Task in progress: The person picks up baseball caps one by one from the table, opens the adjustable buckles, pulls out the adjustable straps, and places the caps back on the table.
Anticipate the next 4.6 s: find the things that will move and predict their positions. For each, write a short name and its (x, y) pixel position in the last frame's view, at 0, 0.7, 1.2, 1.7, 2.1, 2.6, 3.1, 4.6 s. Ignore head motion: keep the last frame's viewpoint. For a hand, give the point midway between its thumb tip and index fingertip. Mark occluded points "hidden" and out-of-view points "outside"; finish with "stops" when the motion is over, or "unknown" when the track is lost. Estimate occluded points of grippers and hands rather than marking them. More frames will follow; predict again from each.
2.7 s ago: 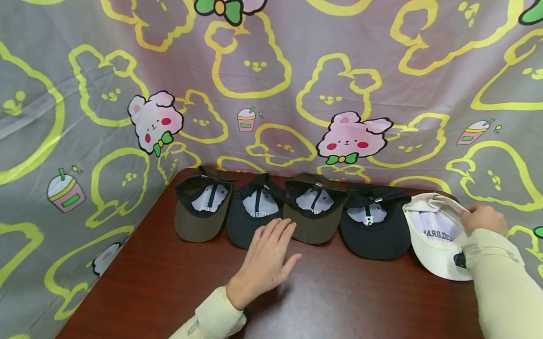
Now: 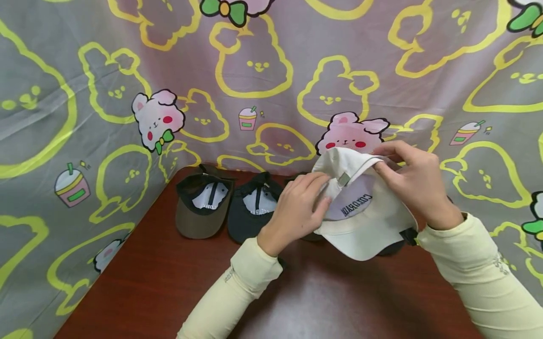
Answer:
white baseball cap with COLORADO lettering: (360, 202) (338, 211) (335, 211) (325, 216) (322, 226) (313, 216) (312, 231) (317, 220)
left hand: (330, 189) (331, 187) (330, 184) (331, 175) (321, 161) (324, 160) (322, 162) (322, 171)
right hand: (376, 156) (349, 164) (359, 158) (336, 178) (330, 180) (323, 177) (320, 181) (327, 176)

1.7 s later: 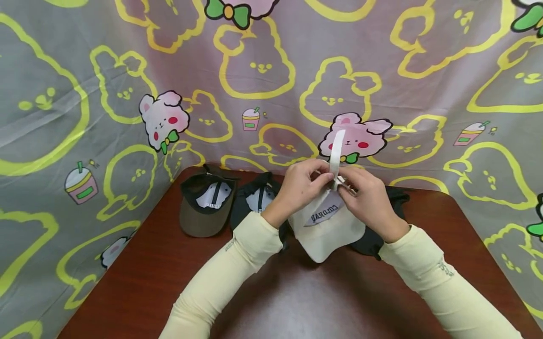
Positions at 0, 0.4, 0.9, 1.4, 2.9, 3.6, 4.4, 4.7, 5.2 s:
white baseball cap with COLORADO lettering: (326, 216) (323, 225) (313, 215) (313, 230) (318, 220) (319, 223) (317, 221) (316, 218) (317, 223)
left hand: (332, 175) (322, 161) (325, 160) (324, 162) (323, 171) (325, 173) (322, 171) (323, 168) (320, 172)
right hand: (337, 178) (331, 179) (325, 177) (321, 181) (329, 176) (329, 178) (329, 175) (327, 176) (328, 180)

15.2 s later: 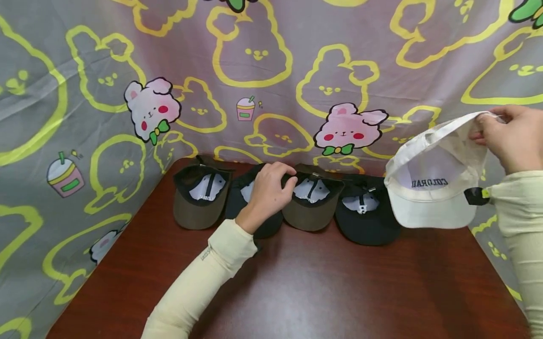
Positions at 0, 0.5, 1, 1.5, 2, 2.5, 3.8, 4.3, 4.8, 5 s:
white baseball cap with COLORADO lettering: hidden hidden (460, 198) (431, 208) (431, 211) (440, 219) (443, 224) stops
left hand: (296, 177) (296, 181) (299, 186) (299, 188) (299, 189) (297, 191) (283, 199) (272, 198) stops

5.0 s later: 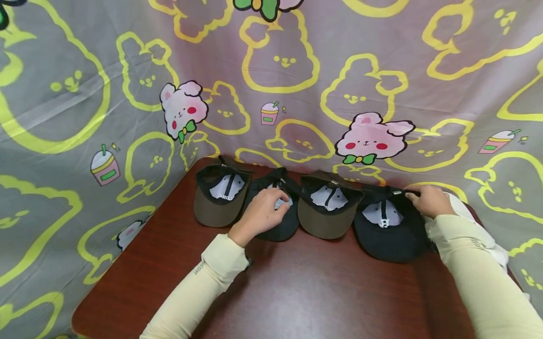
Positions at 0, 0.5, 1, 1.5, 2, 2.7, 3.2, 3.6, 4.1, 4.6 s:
black baseball cap with letter emblem: (389, 223) (397, 226) (404, 222) (407, 208) (397, 204) (347, 212) (347, 223) (335, 216) (339, 216) (337, 227)
left hand: (288, 204) (290, 205) (293, 206) (296, 203) (309, 197) (337, 174) (338, 176) (335, 175) (338, 172) (337, 165)
right hand: (407, 193) (424, 186) (429, 178) (425, 165) (412, 156) (357, 169) (345, 174) (352, 165) (345, 172) (340, 177)

